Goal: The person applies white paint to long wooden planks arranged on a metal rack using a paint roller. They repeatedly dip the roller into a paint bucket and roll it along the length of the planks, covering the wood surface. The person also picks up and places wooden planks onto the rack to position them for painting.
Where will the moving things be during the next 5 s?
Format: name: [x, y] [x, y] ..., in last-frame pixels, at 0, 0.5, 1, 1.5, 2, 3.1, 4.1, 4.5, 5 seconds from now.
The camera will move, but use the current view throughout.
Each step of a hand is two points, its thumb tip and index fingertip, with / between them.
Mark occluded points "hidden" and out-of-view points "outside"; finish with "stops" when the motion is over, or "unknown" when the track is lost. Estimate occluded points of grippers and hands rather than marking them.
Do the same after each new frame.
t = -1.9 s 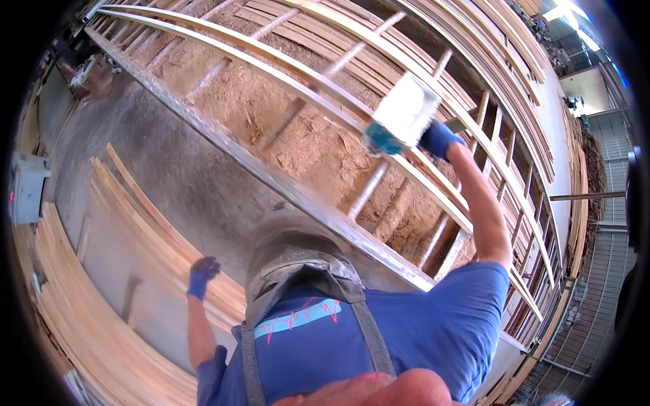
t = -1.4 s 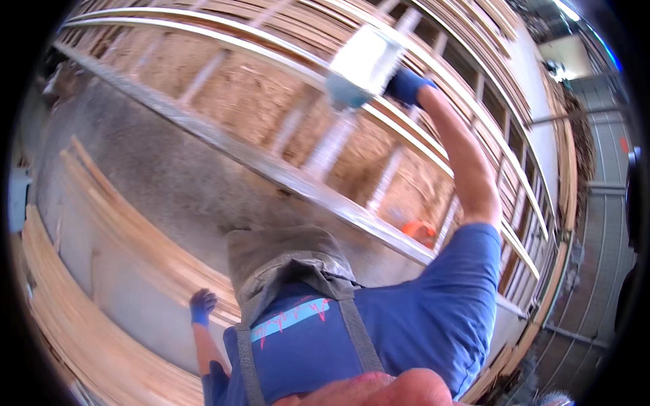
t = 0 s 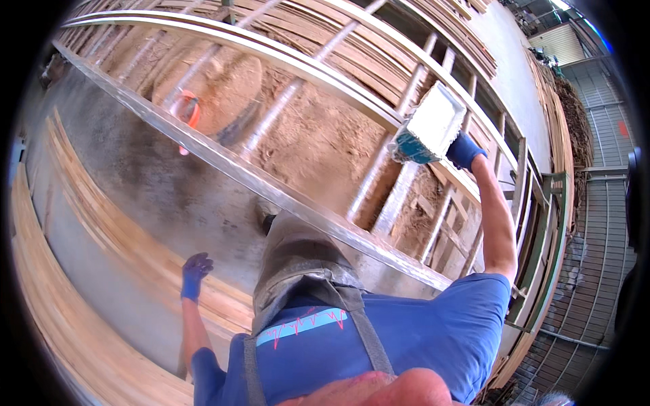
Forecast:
white and teal glue roller box with handle: [430, 125] [471, 167] [511, 231] [532, 235] [519, 218] [445, 132] [133, 12] [122, 3] [90, 13]
pair of long glue-coated wooden strips: [229, 36] [229, 36] [433, 150] [443, 162] [165, 13] stops
left hand: [200, 257]/[205, 254] [334, 283]/[331, 271] [469, 207]/[478, 183] [458, 197]/[465, 182] [450, 206]/[464, 183] [250, 307]/[245, 304] [122, 265]/[126, 266] [62, 205]/[65, 204] [54, 172]/[56, 172]
right hand: [443, 151]/[442, 148] [471, 180]/[471, 179] [509, 242]/[507, 238] [528, 246]/[528, 241] [517, 228]/[517, 224] [450, 145]/[449, 146] [142, 18]/[147, 19] [130, 7]/[132, 10] [94, 14]/[95, 15]

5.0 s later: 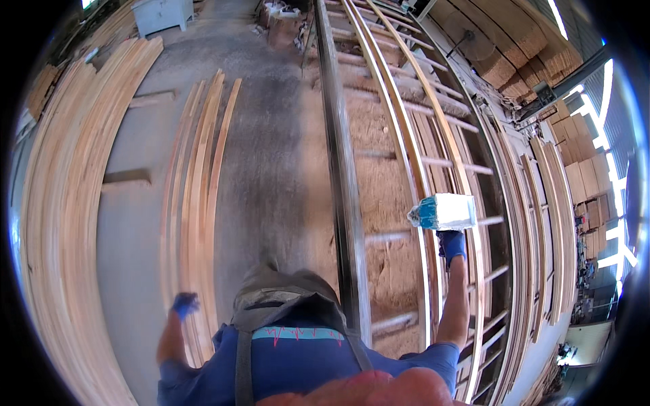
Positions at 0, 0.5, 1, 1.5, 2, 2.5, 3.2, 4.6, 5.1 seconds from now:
white and teal glue roller box with handle: [445, 212] [409, 91] [378, 33] [357, 1] outside [295, 17] [288, 15] stops
pair of long glue-coated wooden strips: [416, 173] [416, 173] [416, 173] [416, 173] [416, 173] [416, 173] [416, 173] [386, 58] [402, 65]
left hand: [194, 294]/[197, 296] [205, 159]/[208, 161] [216, 95]/[216, 98] [245, 47]/[245, 49] [240, 45]/[241, 48] [227, 31]/[226, 35] [237, 20]/[237, 25] [344, 7]/[345, 14] [353, 8]/[351, 11]
right hand: [441, 226]/[439, 233] [405, 102]/[407, 109] [377, 40]/[378, 43] [354, 5]/[356, 9] outside [293, 19]/[296, 22] [291, 15]/[293, 16] [374, 76]/[374, 78] [390, 75]/[385, 79]

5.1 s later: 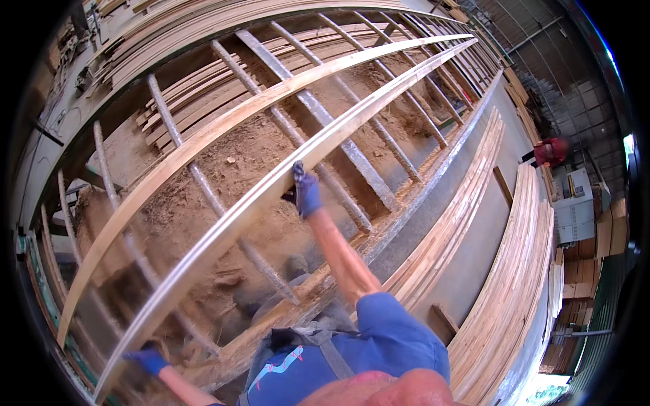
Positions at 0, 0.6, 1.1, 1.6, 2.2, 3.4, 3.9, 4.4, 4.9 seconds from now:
pair of long glue-coated wooden strips: [330, 137] [306, 110] [299, 111] [190, 169] [182, 237] stops
left hand: [125, 344]/[123, 342] [93, 298]/[98, 287] [101, 293]/[113, 286] [171, 355]/[172, 337] outside outside outside outside outside
right hand: [298, 162]/[290, 171] [266, 130]/[264, 141] [273, 130]/[269, 146] [290, 141]/[282, 132] outside outside outside outside outside

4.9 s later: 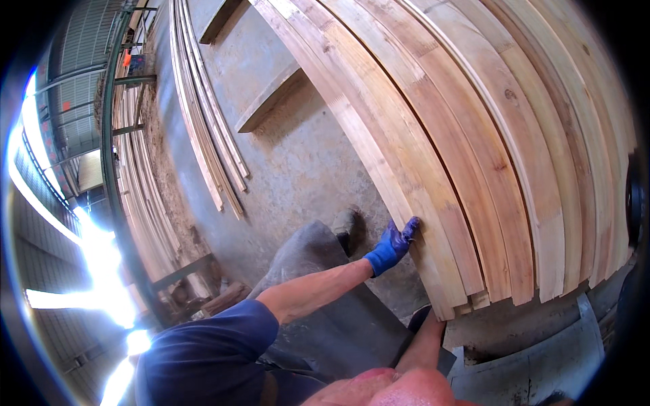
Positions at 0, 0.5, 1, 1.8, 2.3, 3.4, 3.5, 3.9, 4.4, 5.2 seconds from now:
bundle of long bare wooden strips: [340, 117] [321, 97] [292, 75] [191, 133] [130, 176] [130, 205] [132, 208] [118, 231] [117, 242] [148, 249]
left hand: [414, 219]/[413, 216] [368, 176]/[372, 192] [342, 176]/[356, 183] [227, 254]/[247, 256] [202, 320]/[221, 319] [172, 307]/[178, 303] [170, 303]/[175, 299] [149, 314]/[152, 313] [148, 314]/[152, 316] [145, 300]/[154, 303]
right hand: [463, 284]/[453, 275] [438, 258]/[429, 251] [423, 250]/[413, 247] [289, 326]/[295, 324] [184, 223]/[208, 222] [147, 261]/[152, 263] [146, 263]/[152, 265] [133, 278]/[139, 279] [139, 290]/[142, 290] [119, 272]/[120, 277]

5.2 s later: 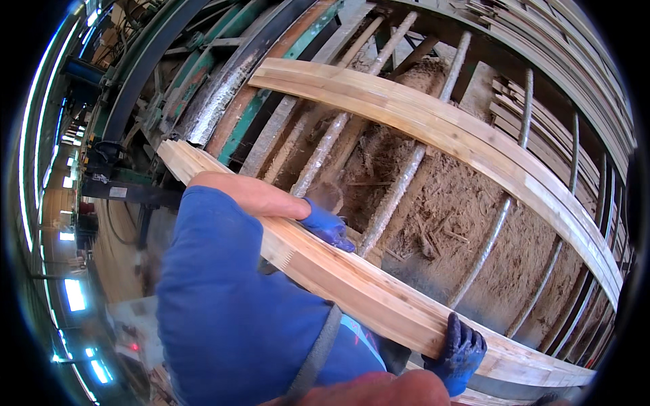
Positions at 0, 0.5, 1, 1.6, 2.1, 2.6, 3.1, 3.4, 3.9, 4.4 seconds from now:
bundle of long bare wooden strips: [411, 320] [396, 274] [405, 227] [391, 229] [342, 204] [341, 214] [321, 222] [365, 226] [315, 200] [338, 196]
single long bare wooden strip: hidden hidden hidden hidden hidden hidden hidden hidden [302, 239] [326, 246]
left hand: [351, 250]/[333, 244] [387, 230]/[374, 211] [355, 268]/[354, 233] [225, 191]/[231, 204] [226, 153]/[235, 152] [230, 158]/[239, 158] [212, 173]/[224, 170] [241, 147]/[250, 143] [222, 159]/[233, 153] [222, 154]/[234, 148]
right hand: [428, 351]/[453, 316] [446, 325]/[471, 290] [484, 228]/[498, 217] [450, 230]/[459, 220] [373, 168]/[373, 171] [379, 188]/[378, 189] [351, 184]/[360, 167] [403, 225]/[414, 212] [344, 250]/[349, 233] [339, 236]/[347, 238]

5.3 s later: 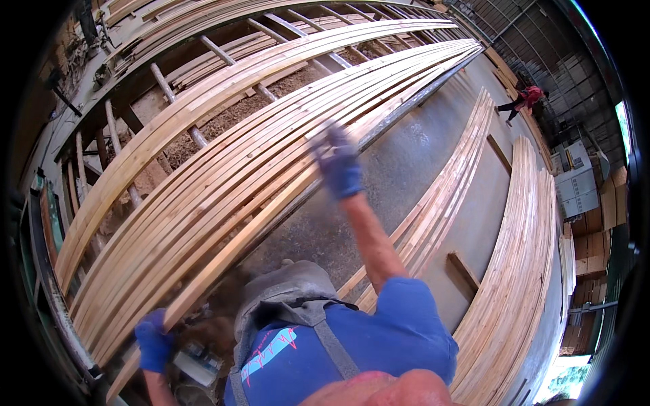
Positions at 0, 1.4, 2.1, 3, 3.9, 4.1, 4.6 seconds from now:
bundle of long bare wooden strips: [274, 142] [274, 142] [274, 142] [274, 142] [274, 142] [398, 74] [423, 62]
single long bare wooden strip: [300, 185] [398, 116] [413, 111] [415, 100] [426, 92] [420, 89] [430, 76]
left hand: [176, 329]/[166, 315] [263, 283]/[241, 273] [331, 204]/[311, 201] [297, 203]/[288, 193] [359, 153]/[350, 141] [353, 151]/[344, 139] [350, 145]/[337, 143]
right hand: [308, 152]/[321, 136] [413, 96]/[407, 97] [412, 106]/[404, 108] [419, 91]/[419, 98] [434, 80]/[431, 88] [431, 78]/[429, 86] [431, 74]/[432, 86]

